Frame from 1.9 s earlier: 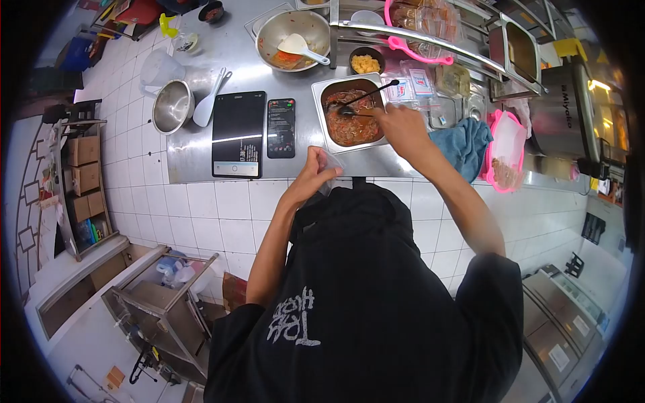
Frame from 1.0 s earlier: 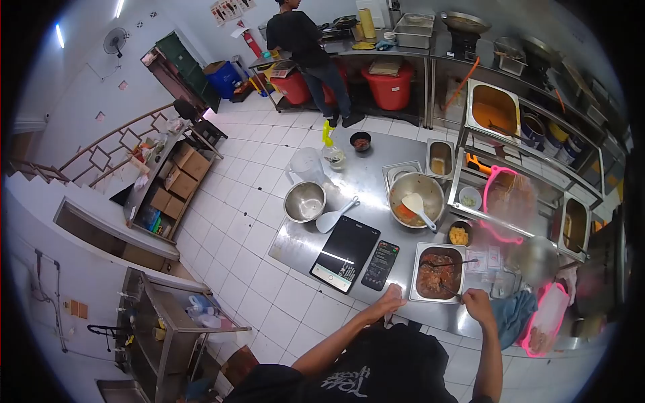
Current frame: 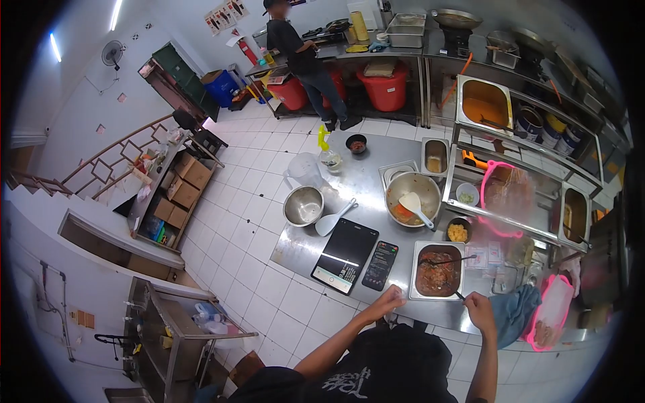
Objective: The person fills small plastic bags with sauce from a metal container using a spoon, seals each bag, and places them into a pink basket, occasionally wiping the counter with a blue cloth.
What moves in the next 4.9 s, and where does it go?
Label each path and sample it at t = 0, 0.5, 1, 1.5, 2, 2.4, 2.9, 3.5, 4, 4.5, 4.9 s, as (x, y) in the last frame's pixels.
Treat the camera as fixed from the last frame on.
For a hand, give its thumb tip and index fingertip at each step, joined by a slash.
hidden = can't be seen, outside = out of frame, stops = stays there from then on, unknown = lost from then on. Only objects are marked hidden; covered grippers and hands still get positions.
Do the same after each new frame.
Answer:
black long-handled spoon: (457, 292) (456, 292) (456, 292) (457, 293) (453, 291) (459, 294) (455, 292) (468, 280) (466, 269) (456, 260) (455, 261)
small plastic bag of sauce: (397, 303) (397, 303) (397, 298) (399, 300) (397, 301) (398, 300) (399, 293) (427, 265) (442, 271) (444, 266) (439, 262)
left hand: (405, 299)/(401, 294) (402, 300)/(399, 294) (405, 302)/(401, 293) (408, 304)/(407, 294) (407, 304)/(407, 295) (408, 305)/(409, 290) (409, 301)/(408, 280) (430, 282)/(444, 255) (444, 283)/(459, 259) (454, 275)/(457, 254) (450, 272)/(450, 254)
right hand: (469, 298)/(467, 300) (467, 299)/(466, 299) (467, 300)/(467, 300) (468, 299)/(467, 299) (467, 301)/(467, 301) (468, 300)/(468, 301) (469, 301)/(466, 302) (490, 293)/(487, 295) (492, 273)/(490, 274) (477, 261)/(477, 255) (480, 271)/(474, 261)

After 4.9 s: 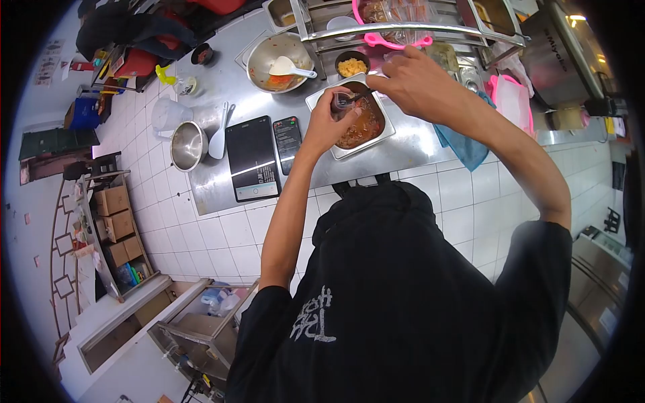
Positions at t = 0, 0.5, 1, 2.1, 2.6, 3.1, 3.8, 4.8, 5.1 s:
black long-handled spoon: (361, 95) (370, 94) (380, 128) stops
small plastic bag of sauce: (343, 106) (341, 107) (334, 108) (378, 110) (525, 141) (516, 139) (516, 139) (509, 119) (449, 118)
blue cloth: (467, 141) (467, 141) (467, 141) (467, 141) (467, 141) (474, 123) (467, 121) (462, 129) (462, 129)
left hand: (359, 109)/(348, 91) (354, 109)/(341, 94) (354, 103)/(334, 87) (370, 100)/(369, 92) (474, 165)/(476, 152) (470, 151)/(475, 132) (454, 143)/(463, 133) (373, 169)/(375, 178) (367, 169)/(369, 179)
right hand: (394, 89)/(378, 82) (406, 89)/(407, 84) (378, 109)/(382, 98) (399, 99)/(399, 100) (544, 143)/(540, 140) (533, 168)/(536, 169) (475, 132)/(479, 129) (524, 120)/(521, 121) (468, 114)/(466, 114)

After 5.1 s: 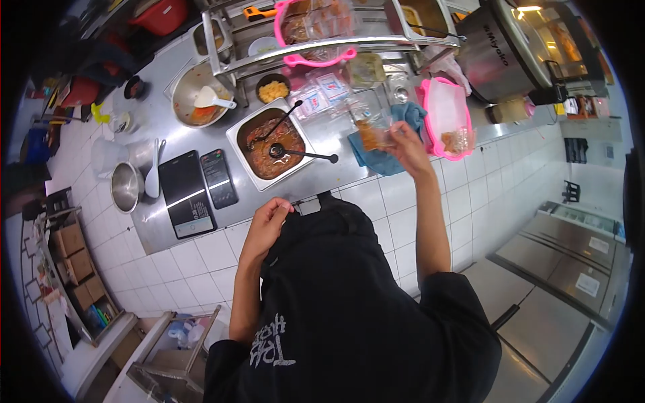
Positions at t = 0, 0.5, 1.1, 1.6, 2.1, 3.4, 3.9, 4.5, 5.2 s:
small plastic bag of sauce: (374, 133) (343, 143) stops
printed clear plastic packets: (321, 95) (321, 95) (321, 95) (324, 93) (309, 95) (386, 129) (421, 164) (185, 236) (158, 219)
left hand: (288, 200)/(291, 210) (281, 204)/(279, 215) (270, 206)/(275, 208) (269, 202)/(275, 205) (320, 180)/(325, 182) (368, 118)/(371, 117) (412, 172)/(409, 159) (171, 240)/(174, 234) (124, 208)/(129, 216)
right hand: (393, 127)/(392, 126) (383, 147)/(389, 142) (348, 102)/(344, 90) (368, 91)/(367, 85) (319, 79)/(323, 79) (403, 114)/(404, 112) (428, 171)/(430, 171) (351, 171)/(349, 167) (304, 190)/(306, 187)

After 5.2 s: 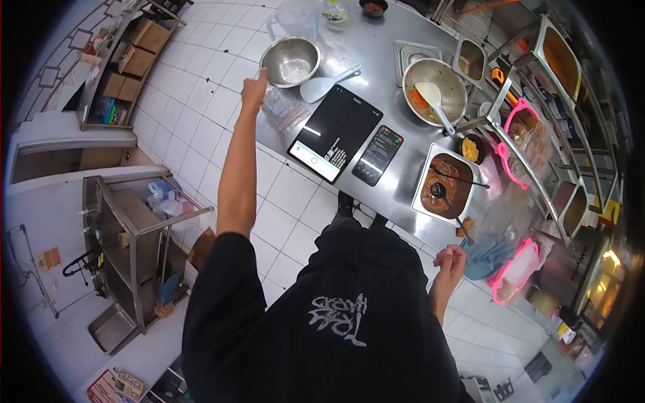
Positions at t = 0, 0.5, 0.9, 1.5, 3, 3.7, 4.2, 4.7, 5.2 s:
small steel bowl: (290, 62) (269, 91) stops
small clear plastic bag: hidden hidden (493, 207) (492, 217) (463, 271) (400, 253) (403, 232) (417, 233) (433, 237)
left hand: (265, 73)/(257, 83) (254, 105)/(258, 104) (243, 119)/(240, 123) (309, 168)/(303, 168) (458, 264)/(456, 259) (404, 252)/(393, 252) (397, 235)/(388, 234) (412, 226)/(406, 227) (424, 225)/(424, 223)
right hand: (449, 247)/(449, 244) (470, 250)/(467, 248) (497, 204)/(499, 207) (488, 222)/(498, 216) (473, 267)/(478, 260) (405, 266)/(407, 264) (412, 236)/(416, 234) (421, 236)/(429, 230) (442, 237)/(441, 237)

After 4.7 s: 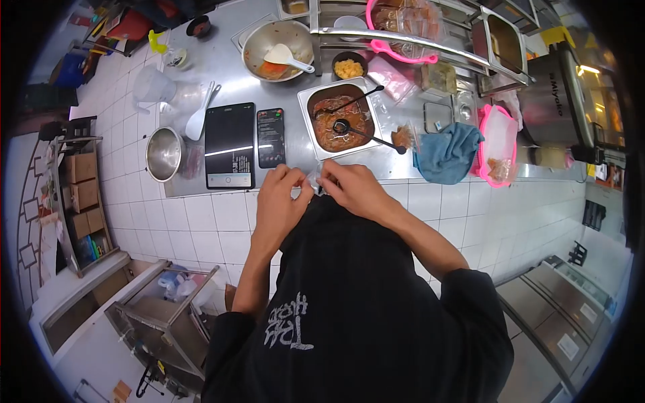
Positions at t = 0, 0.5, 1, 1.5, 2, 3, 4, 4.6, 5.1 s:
small clear plastic bag: (314, 183) (332, 176) (197, 179) (193, 177) (194, 181) hidden hidden hidden hidden
small clear plastic bag: hidden hidden hidden hidden hidden (415, 95) (323, 189) (326, 205) (328, 200)
left hand: (305, 181)/(299, 185) (313, 171)/(313, 169) (196, 182)/(198, 181) (189, 167)/(189, 172) (187, 181)/(194, 185) (347, 162)/(344, 158) (322, 195)/(319, 202) (322, 206)/(313, 206) (323, 195)/(322, 193)
right hand: (320, 183)/(326, 172) (341, 170)/(343, 170) (324, 158)/(324, 149) (280, 192)/(281, 180) (324, 179)/(324, 178) (415, 103)/(418, 102) (327, 207)/(341, 213) (332, 200)/(331, 193) (326, 201)/(329, 202)

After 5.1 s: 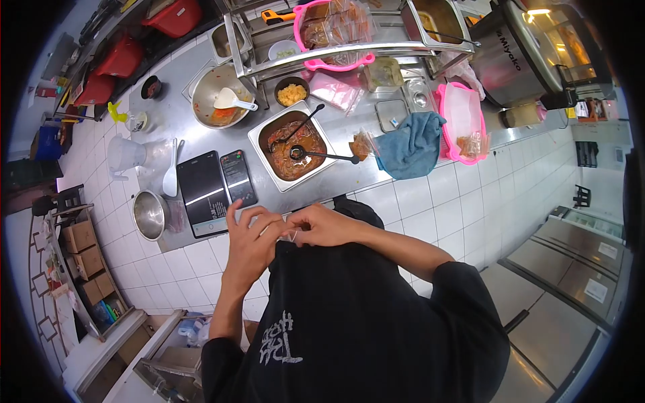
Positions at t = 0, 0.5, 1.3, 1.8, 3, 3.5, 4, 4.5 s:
small clear plastic bag: (288, 231) (275, 209) (266, 187) (273, 213) (272, 208) (268, 195) stops
left hand: (282, 228)/(280, 226) (271, 226)/(269, 208) (280, 200)/(262, 163) (290, 212)/(269, 200) (288, 207)/(268, 196) (285, 196)/(259, 185) (287, 197)/(263, 187) (287, 194)/(269, 186)
right hand: (287, 232)/(291, 231) (291, 216)/(296, 211) (288, 178)/(299, 167) (331, 162)/(332, 152) (344, 155)/(343, 160) stops

